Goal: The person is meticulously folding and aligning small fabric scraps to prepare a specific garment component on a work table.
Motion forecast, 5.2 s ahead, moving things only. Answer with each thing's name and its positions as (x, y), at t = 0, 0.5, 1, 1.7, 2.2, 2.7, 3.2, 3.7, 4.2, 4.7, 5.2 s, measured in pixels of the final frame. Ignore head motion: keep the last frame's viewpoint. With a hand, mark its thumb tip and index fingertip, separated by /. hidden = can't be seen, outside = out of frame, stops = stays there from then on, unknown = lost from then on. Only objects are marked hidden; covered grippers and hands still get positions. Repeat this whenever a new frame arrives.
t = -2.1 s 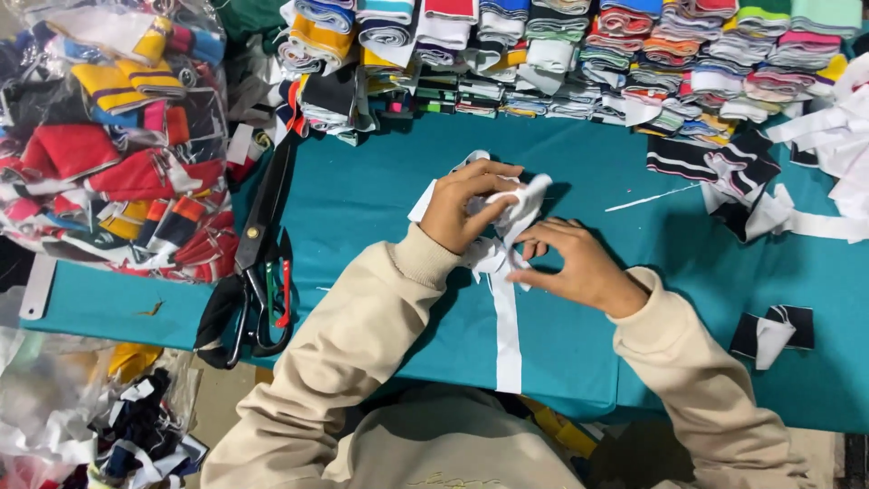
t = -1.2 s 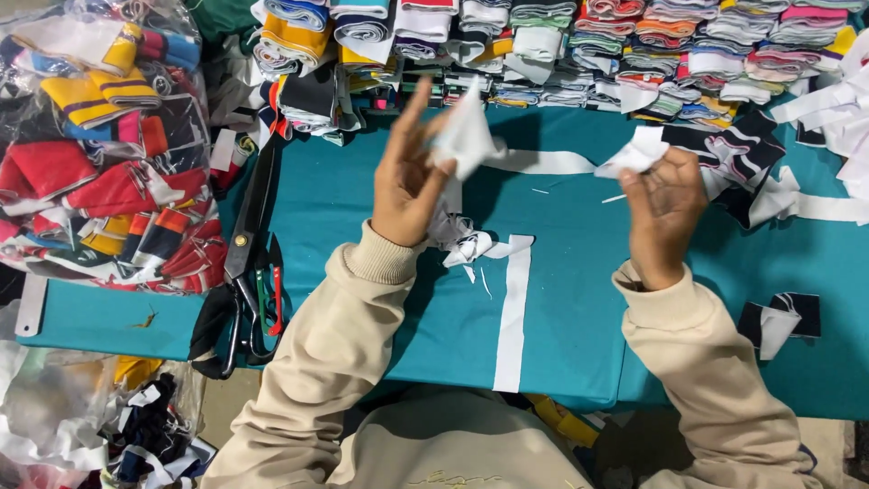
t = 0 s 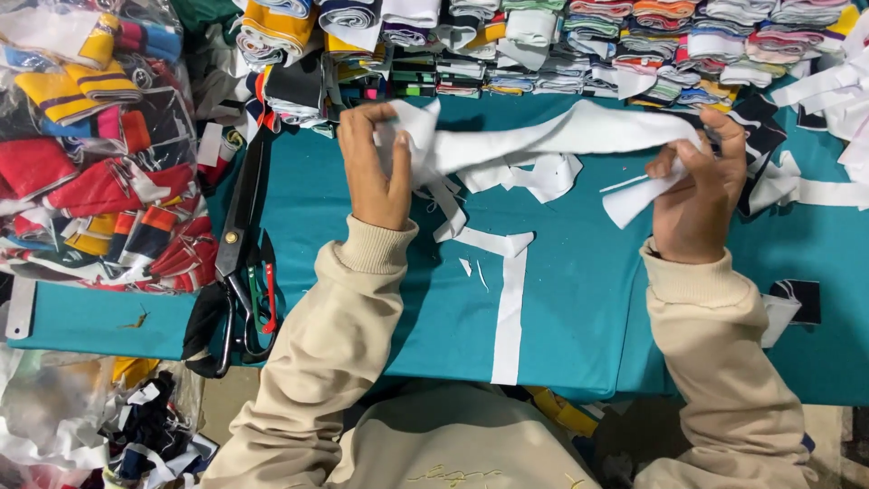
wide white fabric strip: (543, 136) (527, 165) (515, 186) (531, 183) (528, 188) (535, 205) (517, 198) (517, 208) (519, 218) (517, 219) (521, 206)
left hand: (399, 134)/(394, 116) (522, 223)/(517, 182) (512, 216)/(521, 204) (493, 184)/(505, 176) (525, 229)/(531, 200) (536, 238)/(536, 203) (523, 222)/(511, 149) (496, 204)/(522, 181) (508, 215)/(512, 175) (496, 200)/(516, 174) (523, 227)/(518, 166)
right hand: (681, 146)/(703, 120) (597, 185)/(604, 160) (513, 263)/(512, 225) (541, 222)/(547, 180) (554, 219)/(555, 213) (572, 212)/(581, 205) (550, 208)/(554, 168) (517, 231)/(501, 236) (518, 246)/(518, 254) (533, 260)/(503, 249) (545, 209)/(546, 194)

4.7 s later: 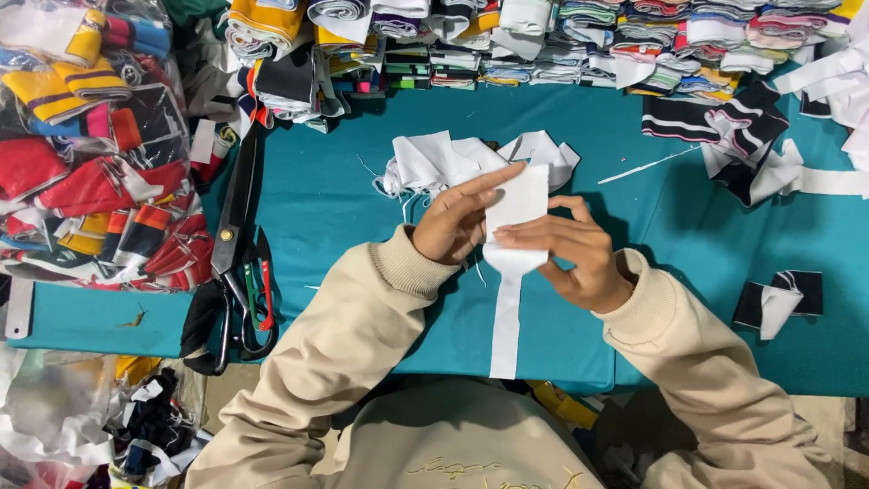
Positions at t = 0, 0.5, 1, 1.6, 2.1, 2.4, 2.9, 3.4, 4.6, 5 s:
wide white fabric strip: (516, 215) (520, 201) (507, 188) (505, 200) (512, 214) (514, 205) (522, 217) (520, 214) (507, 205) (508, 216)
left hand: (495, 196)/(515, 168) (522, 223)/(517, 161) (492, 200)/(489, 156) (497, 199)/(501, 159) (498, 203)/(513, 171) (490, 194)/(508, 166) (520, 223)/(521, 174) (511, 215)/(515, 169) (485, 186)/(489, 151) (500, 204)/(508, 172)
right hand: (531, 257)/(501, 246) (544, 204)/(546, 189) (534, 214)/(544, 183) (517, 227)/(505, 212) (522, 252)/(503, 244) (542, 236)/(521, 228) (543, 211)/(533, 203) (530, 214)/(542, 190) (525, 238)/(557, 177) (527, 228)/(510, 233)

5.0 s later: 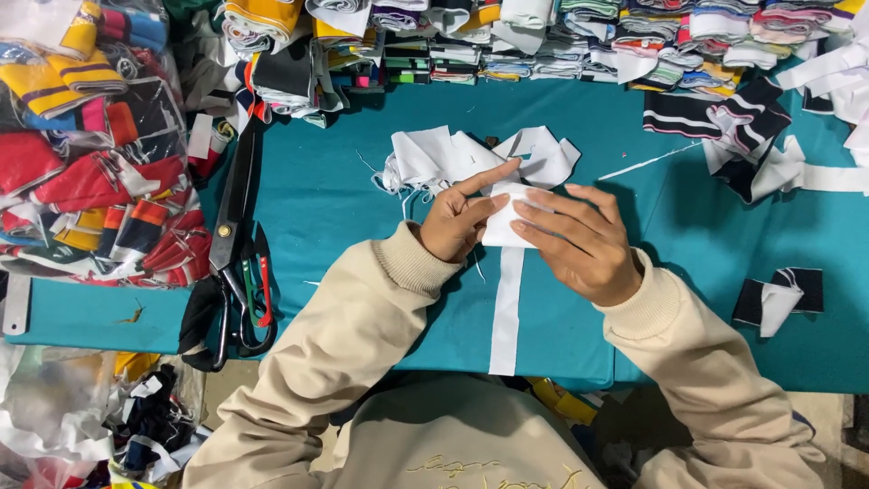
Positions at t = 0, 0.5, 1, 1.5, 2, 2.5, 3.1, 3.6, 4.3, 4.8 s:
wide white fabric strip: (509, 213) (504, 225) (501, 219) (518, 215) (477, 260) (514, 233) (507, 201) (510, 211) stops
left hand: (500, 201)/(509, 169) (496, 189)/(520, 153) (492, 187)/(508, 159) (515, 216)/(520, 160) (491, 265)/(535, 211) (502, 252)/(521, 246) (495, 199)/(500, 158) (506, 197)/(522, 149) (510, 212)/(517, 162) (500, 211)/(507, 167)
right hand: (528, 226)/(511, 230) (519, 262)/(500, 266) (526, 224)/(508, 218) (538, 211)/(531, 196) (508, 245)/(499, 205) (573, 202)/(565, 178) (537, 214)/(546, 156) (522, 234)/(505, 229) (524, 217)/(522, 198) (529, 211)/(533, 193)

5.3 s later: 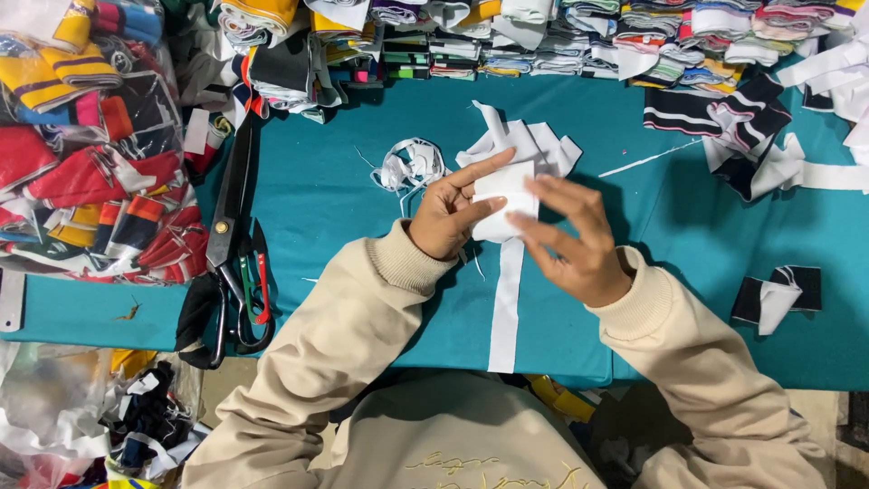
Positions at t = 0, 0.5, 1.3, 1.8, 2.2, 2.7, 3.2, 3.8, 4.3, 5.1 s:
left hand: (501, 205)/(502, 162) (506, 211)/(514, 168) (507, 194)/(525, 151) (509, 203)/(528, 159) (504, 199)/(523, 155) (502, 200)/(515, 159) (496, 204)/(513, 168) (519, 210)/(529, 163) (508, 208)/(510, 157) (503, 208)/(510, 161)
right hand: (520, 223)/(506, 219) (523, 224)/(502, 231) (516, 245)/(505, 240) (522, 220)/(520, 204) (529, 213)/(538, 191) (526, 222)/(517, 216) (537, 228)/(517, 223) (542, 203)/(539, 194) (539, 203)/(546, 186) (534, 219)/(515, 230)

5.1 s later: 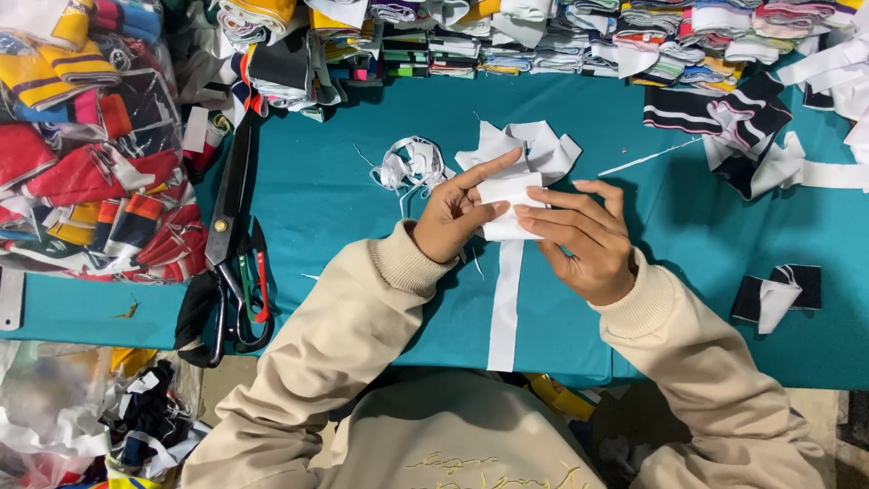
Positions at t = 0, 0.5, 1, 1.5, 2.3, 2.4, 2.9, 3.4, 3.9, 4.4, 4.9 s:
wide white fabric strip: (511, 206) (516, 211) (514, 209) (508, 205) (504, 210) (508, 210) (515, 208) (516, 203) (520, 211) (521, 214) (530, 209)
left hand: (502, 206)/(509, 159) (503, 210)/(513, 161) (512, 208)/(519, 157) (498, 196)/(502, 150) (495, 198)/(502, 157) (493, 197)/(502, 156) (496, 191)/(511, 149) (518, 210)/(515, 143) (499, 210)/(515, 150) (519, 204)/(509, 148) (509, 196)/(492, 189)
right hand: (533, 216)/(514, 228) (536, 218)/(525, 215) (535, 202)/(533, 192) (509, 233)/(514, 216) (524, 229)/(511, 231) (528, 230)/(513, 228) (535, 209)/(529, 196) (537, 200)/(541, 192) (542, 201)/(539, 194) (543, 203)/(544, 197) (542, 201)/(547, 191)

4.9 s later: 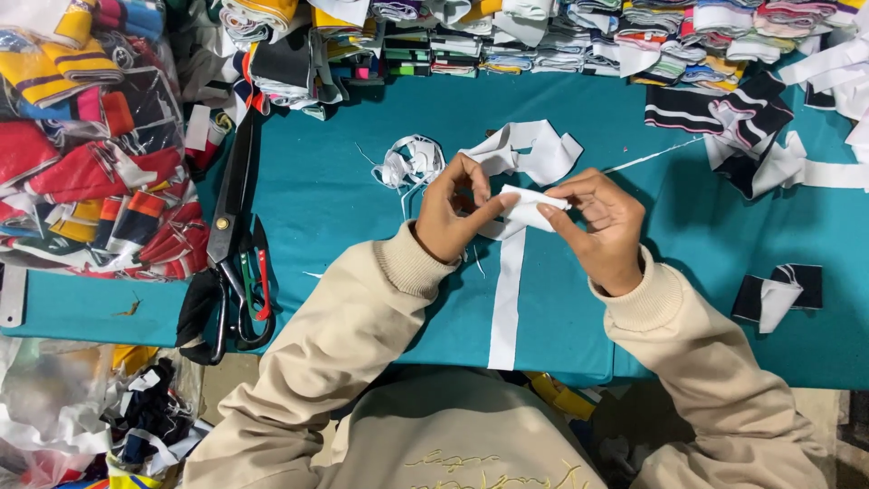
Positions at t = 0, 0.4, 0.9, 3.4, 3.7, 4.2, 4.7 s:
wide white fabric strip: (531, 208) (521, 197) (531, 205) hidden outside stops
narrow white fabric strip: (530, 148) (530, 148) (530, 148) (530, 148) (530, 148) (537, 151) (540, 190)
left hand: (511, 195)/(493, 188) (516, 202)/(516, 214) (512, 198)/(517, 216) (530, 254)/(530, 220) (525, 232)/(507, 216) (525, 195)/(513, 145) (530, 205)/(520, 189)
right hand: (543, 200)/(548, 190) (520, 215)/(512, 224) (544, 198)/(542, 184) outside/(534, 13) (558, 136)/(561, 112) (541, 170)/(536, 172) (564, 173)/(575, 156)

